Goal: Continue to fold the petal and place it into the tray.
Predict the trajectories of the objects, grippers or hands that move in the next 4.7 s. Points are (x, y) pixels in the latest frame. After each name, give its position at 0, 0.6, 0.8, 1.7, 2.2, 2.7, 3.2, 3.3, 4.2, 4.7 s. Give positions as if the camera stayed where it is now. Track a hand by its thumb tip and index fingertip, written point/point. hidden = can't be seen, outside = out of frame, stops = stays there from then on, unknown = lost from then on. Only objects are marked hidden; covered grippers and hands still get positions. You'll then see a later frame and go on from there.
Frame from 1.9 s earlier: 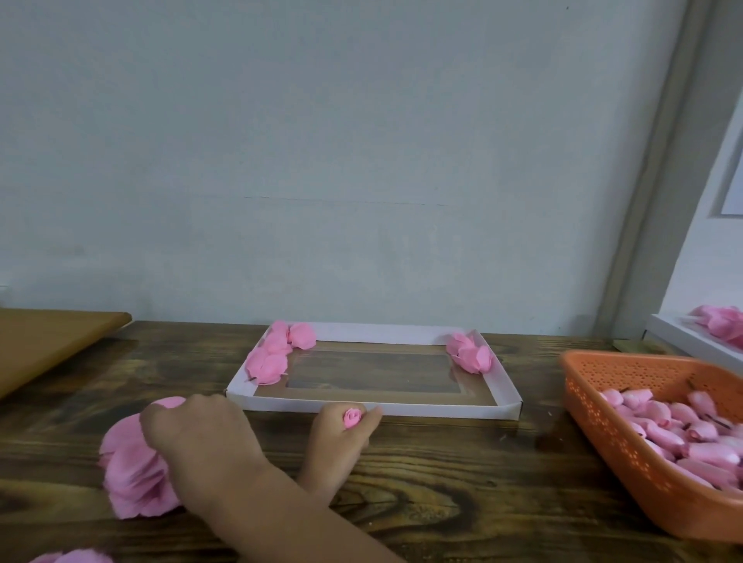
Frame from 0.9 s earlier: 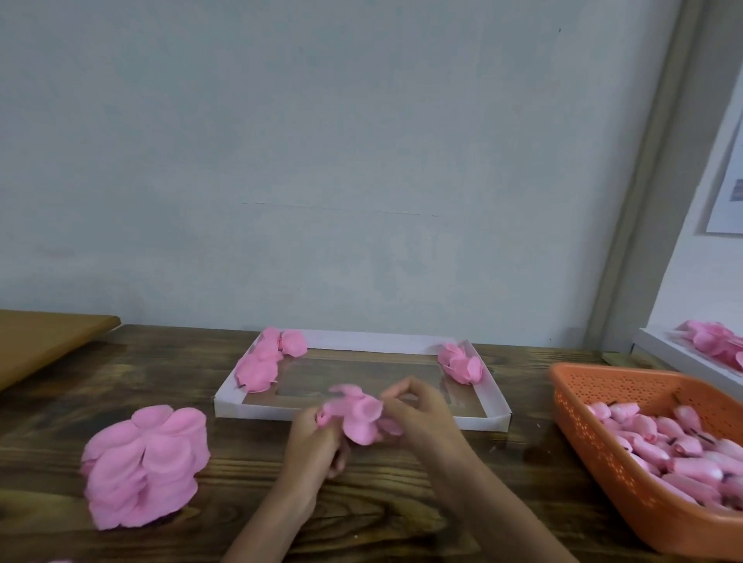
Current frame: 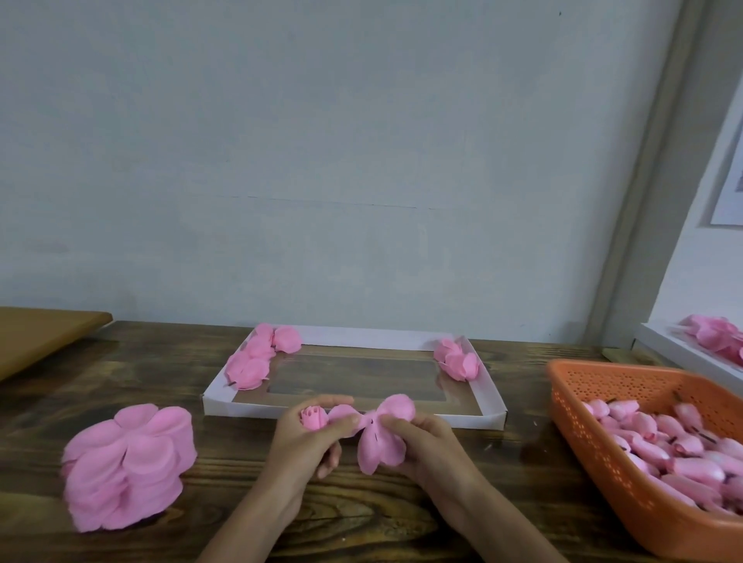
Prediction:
pink foam rose bud: (313, 418) (300, 413) (318, 420) (343, 445) (297, 408) (330, 424) (336, 425) (337, 426) (347, 434) (346, 416)
pink five-lobed petal sheet: (376, 430) (376, 441) (370, 453) (383, 486) (378, 442) (352, 461) (351, 455) (352, 456) (358, 456) (362, 450)
left hand: (360, 418)/(350, 403) (336, 392)/(331, 403) (353, 410)/(357, 414) (371, 468)/(373, 442) (320, 382)/(332, 400) (324, 378)/(352, 403) (328, 379)/(348, 406) (329, 380)/(348, 411) (342, 381)/(365, 411) (366, 405)/(372, 411)
right hand: (382, 417)/(365, 430) (379, 428)/(369, 424) (379, 419)/(371, 418) (386, 473)/(394, 468) (387, 429)/(388, 433) (352, 444)/(363, 458) (354, 437)/(362, 450) (353, 436)/(362, 451) (359, 435)/(360, 445) (363, 443)/(363, 433)

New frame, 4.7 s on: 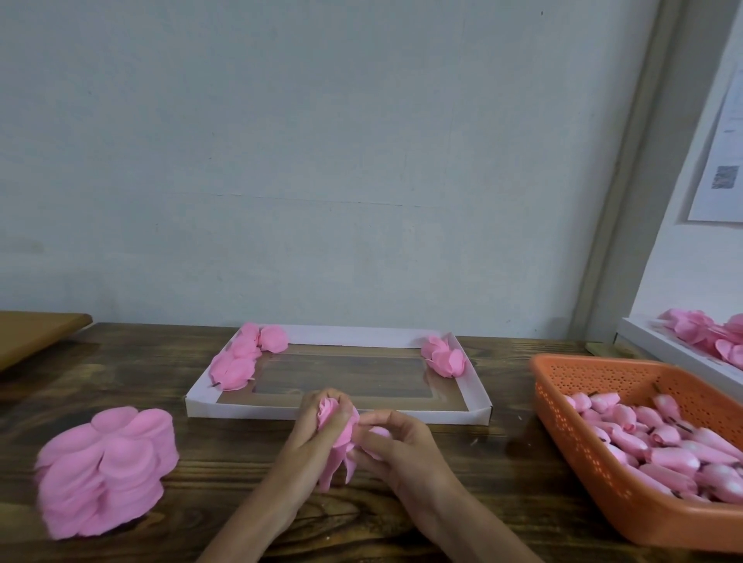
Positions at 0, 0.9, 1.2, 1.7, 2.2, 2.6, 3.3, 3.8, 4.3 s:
pink foam rose bud: (330, 414) (336, 411) (332, 408) (340, 411) (347, 416) (348, 418) (343, 412) (342, 411) (347, 415)
pink five-lobed petal sheet: (346, 448) (362, 444) (374, 434) (373, 440) (370, 446) (371, 445) stops
left hand: (350, 403)/(356, 409) (358, 426)/(359, 393) (353, 417)/(354, 388) (361, 422)/(358, 403) (369, 428)/(364, 406) (369, 433)/(364, 409) (361, 425)/(355, 404) (361, 425)/(355, 403) (365, 433)/(358, 398)
right hand: (347, 441)/(348, 431) (367, 430)/(367, 423) (378, 418)/(375, 423) (376, 418)/(375, 421) (374, 419)/(375, 423) (371, 418)/(371, 421) (370, 418)/(372, 421) (369, 417)/(370, 422) (370, 413)/(366, 416)

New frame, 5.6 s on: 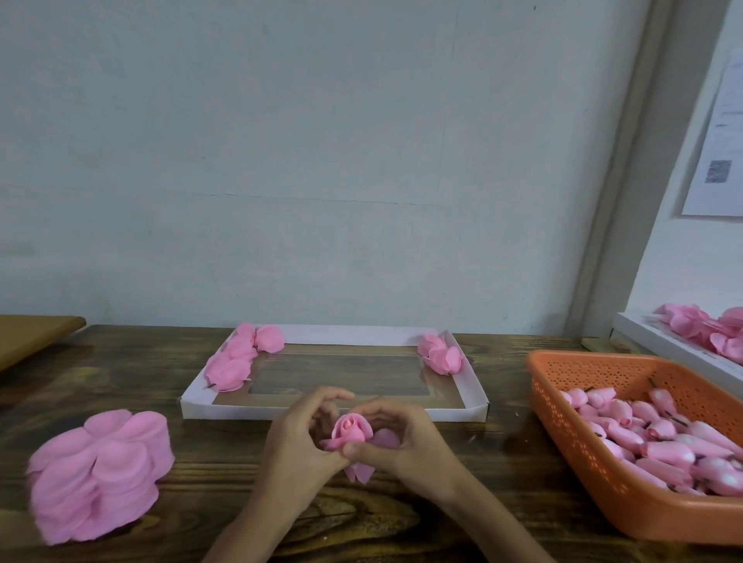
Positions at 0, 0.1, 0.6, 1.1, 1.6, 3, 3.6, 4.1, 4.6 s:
pink foam rose bud: (352, 430) (353, 429) (386, 387) (379, 394) (381, 394) (370, 404) (361, 424) (369, 409) (372, 408)
pink five-lobed petal sheet: (363, 462) (364, 462) (367, 424) (360, 431) (360, 431) (363, 442) (359, 458) (356, 436) (357, 434)
left hand: (364, 448)/(354, 401) (365, 442)/(355, 393) (344, 408)/(347, 394) (349, 416)/(348, 415) (336, 395)/(358, 418) (328, 393)/(340, 384) (339, 422)/(334, 399) (323, 391)/(335, 386) (343, 415)/(344, 408)
right hand: (342, 446)/(341, 417) (343, 443)/(341, 421) (387, 386)/(375, 380) (381, 394)/(372, 385) (384, 386)/(369, 384) (368, 405)/(365, 382) (353, 425)/(350, 412) (360, 409)/(367, 397) (370, 406)/(364, 398)

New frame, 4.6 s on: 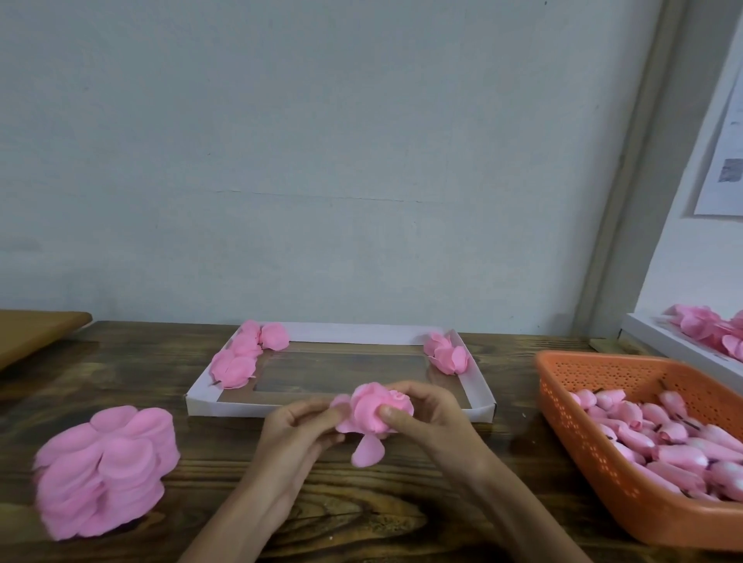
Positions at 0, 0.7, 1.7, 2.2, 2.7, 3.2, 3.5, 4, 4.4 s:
pink foam rose bud: (378, 407) (356, 428) (311, 414) (337, 413) (346, 405) stops
pink five-lobed petal sheet: (363, 433) (351, 476) (314, 460) (330, 431) (336, 427) (342, 422) (338, 417) (348, 420) (345, 422)
left hand: (350, 414)/(350, 406) (348, 398)/(370, 407) (317, 379)/(324, 389) (326, 377)/(346, 398) (342, 430)/(354, 379) (333, 454)/(352, 380) (334, 448)/(347, 365) (345, 419)/(357, 378) (345, 422)/(358, 379)
right hand: (377, 405)/(370, 396) (337, 435)/(366, 418) (312, 455)/(325, 458) (335, 433)/(343, 432) (336, 440)/(354, 426) (344, 434)/(346, 397) (351, 428)/(355, 407) (352, 429)/(355, 411) (353, 429)/(357, 404)

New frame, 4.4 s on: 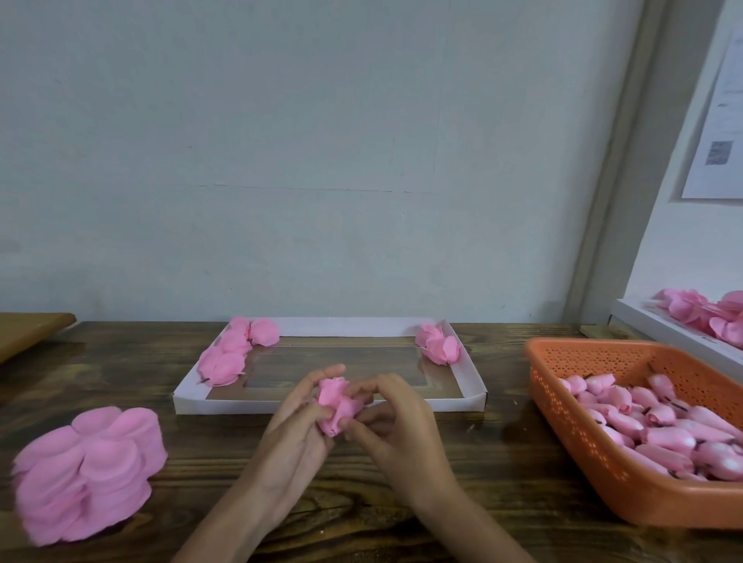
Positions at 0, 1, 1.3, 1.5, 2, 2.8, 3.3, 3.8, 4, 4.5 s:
pink foam rose bud: (336, 399) (345, 427) (339, 428) (333, 427) (309, 421) (304, 414) (319, 422) (311, 422) (309, 424) (305, 413)
pink five-lobed petal sheet: (334, 416) (338, 439) (333, 438) (328, 436) (320, 435) (317, 428) (316, 431) (309, 429) (307, 429) (320, 436)
left hand: (335, 416)/(347, 372) (383, 466)/(362, 386) (373, 457)/(361, 391) (374, 449)/(361, 401) (338, 395)/(342, 394) (331, 382)/(336, 400) (364, 420)/(344, 409) (347, 423)/(339, 406) (349, 420)/(336, 404) (343, 401)/(328, 397)
right hand: (343, 422)/(346, 397) (339, 435)/(346, 408) (340, 427)/(344, 410) (340, 427)/(340, 409) (340, 420)/(336, 391) (315, 447)/(319, 432) (324, 427)/(316, 401) (321, 425)/(308, 411) (319, 426)/(306, 412) (306, 448)/(309, 429)

